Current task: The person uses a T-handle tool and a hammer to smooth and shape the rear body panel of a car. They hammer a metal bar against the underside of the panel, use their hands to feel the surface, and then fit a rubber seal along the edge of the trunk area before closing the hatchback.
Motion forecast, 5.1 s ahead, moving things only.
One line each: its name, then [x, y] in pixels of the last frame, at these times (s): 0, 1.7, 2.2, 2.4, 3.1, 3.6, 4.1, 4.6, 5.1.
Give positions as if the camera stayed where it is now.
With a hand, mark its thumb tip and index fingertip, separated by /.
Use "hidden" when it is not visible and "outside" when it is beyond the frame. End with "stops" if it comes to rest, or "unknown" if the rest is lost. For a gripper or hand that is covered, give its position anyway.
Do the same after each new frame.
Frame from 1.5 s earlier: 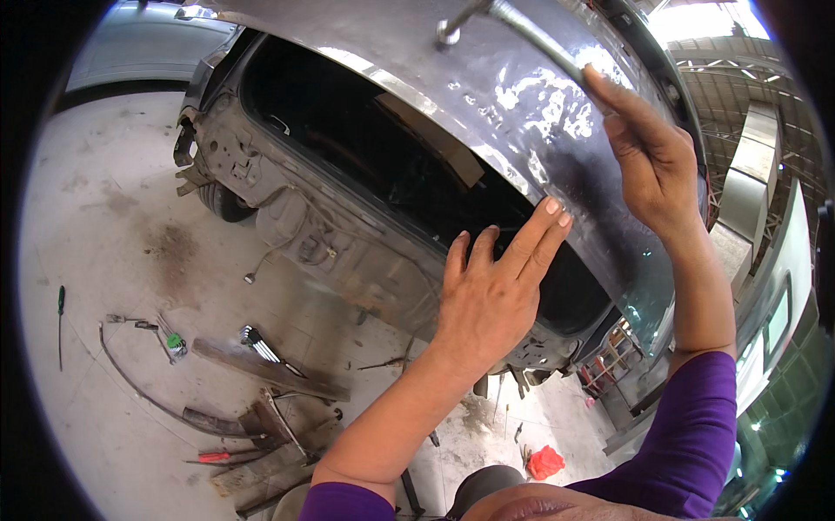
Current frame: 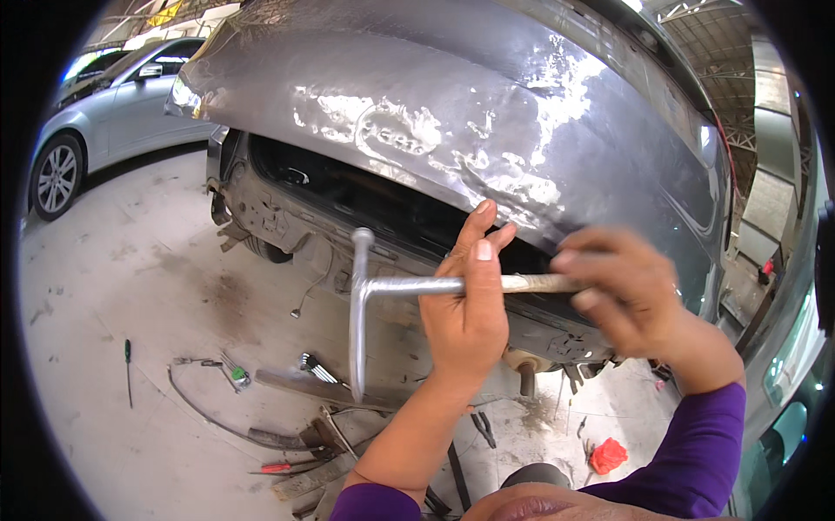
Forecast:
silver T-handle tool: [437, 284] [226, 320] [259, 314] [283, 318] [271, 330] [285, 329] [290, 329] [322, 345] [335, 438]
gray hatchback tailgate: [457, 117] [516, 263] hidden hidden hidden [444, 201] [444, 201] hidden hidden
black rubber trunk seal: [391, 240] [391, 240] [391, 240] [391, 240] [391, 240] [447, 261] [441, 257] [434, 263] [430, 278]
left hand: [485, 248]/[494, 217] [239, 302]/[237, 286] [279, 297]/[279, 288] [301, 303]/[301, 298] [286, 314]/[288, 310] [299, 316]/[303, 313] [306, 314]/[310, 313] [335, 338]/[341, 340] [356, 442]/[350, 449]

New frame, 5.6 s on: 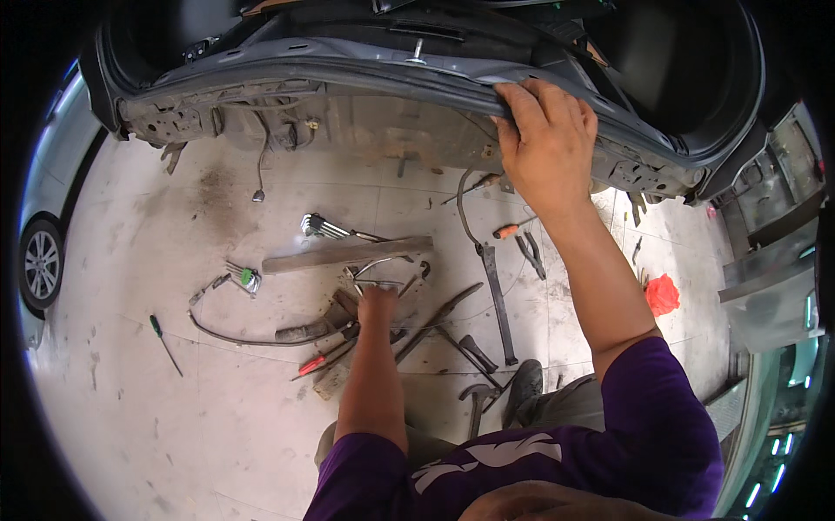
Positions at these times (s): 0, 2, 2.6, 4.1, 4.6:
silver T-handle tool: [368, 283] [381, 306] stops
claw hammer: [476, 412] [476, 412] [476, 429] [653, 307] [643, 18]
black rubber trunk seal: [417, 82] hidden [417, 140] [392, 77] [392, 77]
right hand: [509, 119]/[506, 86] [505, 392]/[507, 390] [471, 424]/[478, 430] [658, 301]/[638, 302] [666, 214]/[631, 193]

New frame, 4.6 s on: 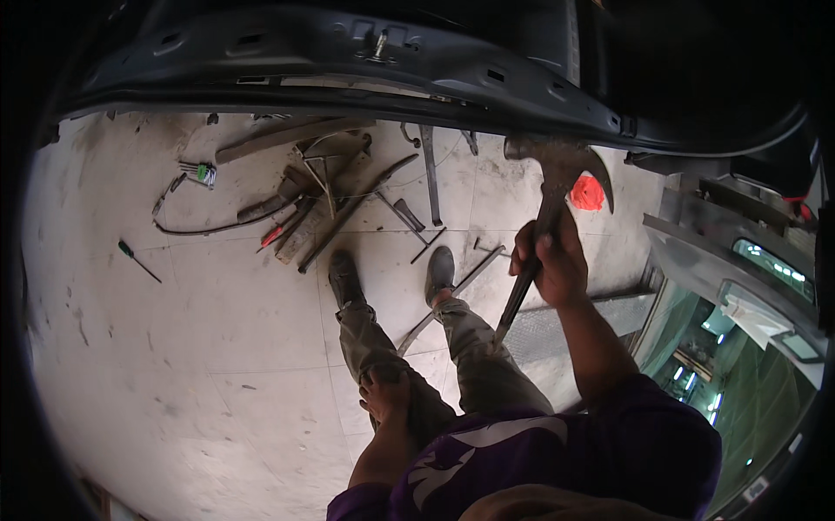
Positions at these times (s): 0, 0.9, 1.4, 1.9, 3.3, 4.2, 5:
claw hammer: [538, 247] [510, 203] [521, 200] [536, 193] [515, 180] [441, 209] [547, 200]
black rubber trunk seal: [365, 104] [365, 104] [365, 104] [365, 104] [346, 110] [344, 107] [369, 110]
left hand: [403, 376]/[370, 369] [402, 374]/[374, 366] [401, 372]/[372, 364] [400, 372]/[373, 365] [260, 104]/[269, 115] [272, 101]/[267, 106] [264, 106]/[262, 110]
right hand: [545, 235]/[539, 190] [501, 114]/[494, 74] [505, 107]/[505, 72] [552, 89]/[564, 34] [502, 27]/outside [424, 96]/[423, 66] [583, 56]/[585, 8]

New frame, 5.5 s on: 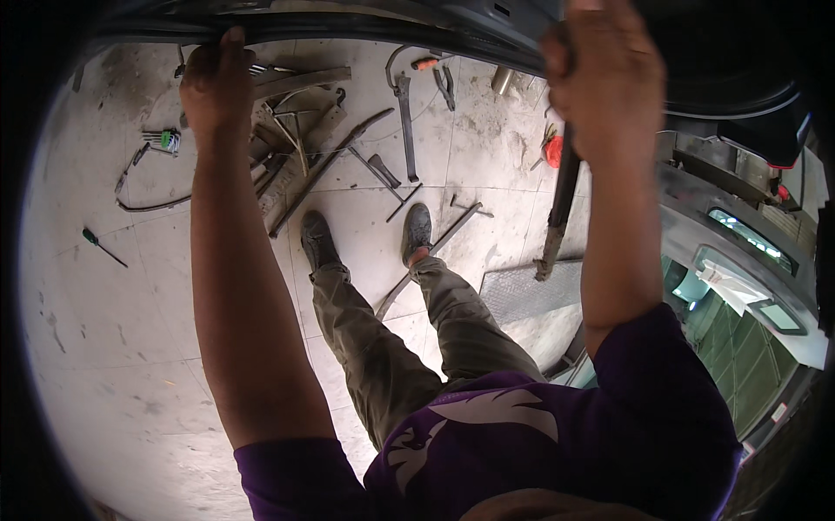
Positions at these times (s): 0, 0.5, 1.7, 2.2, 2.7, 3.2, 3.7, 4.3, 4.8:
claw hammer: [574, 124] [580, 140] [605, 104] [597, 78] [593, 75] [590, 69] [611, 91] [547, 119] [561, 131]
black rubber trunk seal: [385, 29] [397, 33] [371, 26] [353, 26] [354, 39] [361, 40] [378, 27] [394, 25] [393, 27]
right hand: outside [607, 17]/outside outside outside outside outside outside [586, 28]/[574, 8] [550, 47]/[546, 20]

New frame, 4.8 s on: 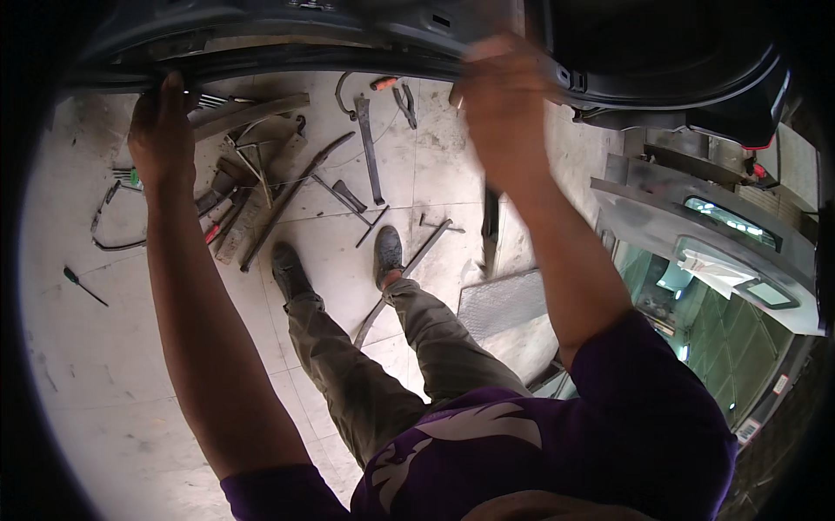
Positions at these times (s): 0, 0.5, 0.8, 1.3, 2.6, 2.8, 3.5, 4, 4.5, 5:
claw hammer: [493, 143] [418, 136] [521, 103] [476, 94] [411, 183] [406, 160] [385, 158] [378, 162] stops
black rubber trunk seal: [326, 57] [303, 61] [303, 63] [303, 61] [287, 36] [290, 14] [272, 31] [271, 28] [260, 30] [329, 29]
left hand: [173, 80]/[175, 87] [176, 80]/[180, 83] [177, 83]/[182, 89] [180, 83]/[182, 90] [154, 81]/[180, 83] [198, 98]/[220, 95] [275, 52]/[278, 45] [288, 30]/[277, 24] [268, 32]/[237, 52] [353, 44]/[386, 27]
right hand: [469, 55]/[465, 25] [442, 13]/outside outside outside [403, 187]/[409, 179] [396, 166]/[401, 157] [384, 167]/[385, 157] [378, 168]/[375, 161] [378, 167]/[371, 161] [379, 166]/[379, 161]

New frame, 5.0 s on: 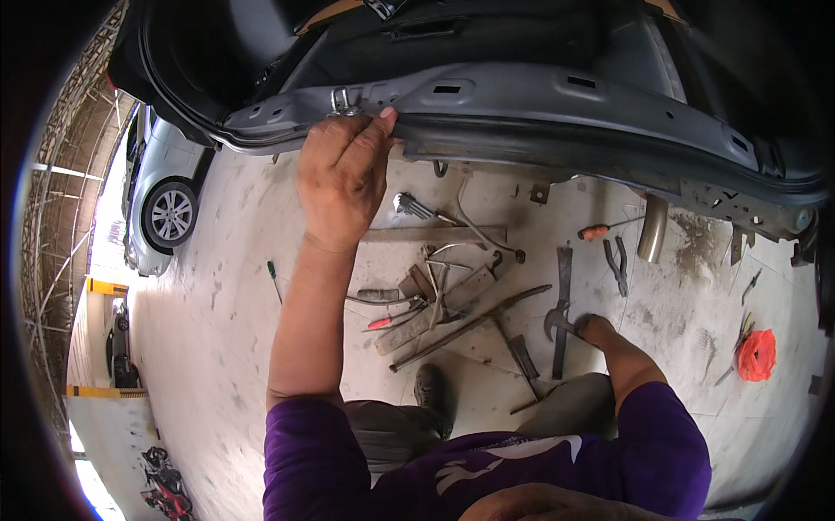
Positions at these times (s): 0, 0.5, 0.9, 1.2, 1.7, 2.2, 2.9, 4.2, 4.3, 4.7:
black rubber trunk seal: [378, 130] [348, 128] [352, 125] [355, 123] [362, 120] [390, 125] [393, 178] [440, 189] [452, 187] [468, 191]
left hand: [386, 141]/[388, 114] [391, 141]/[382, 108] [286, 146]/[284, 127] [273, 142]/[271, 124] [266, 146]/[262, 125] [248, 145]/[243, 137] [243, 140]/[254, 148] [231, 139]/[239, 141] [229, 135]/[241, 137] [218, 131]/[225, 139]
right hand: [578, 334]/[583, 328] [580, 324]/[587, 324] [583, 324]/[589, 326] [583, 323]/[589, 325] [568, 312]/[573, 301] [640, 98]/[631, 58] [626, 119]/[629, 88] [620, 117]/[635, 91] [624, 119]/[638, 92] [635, 118]/[648, 92]

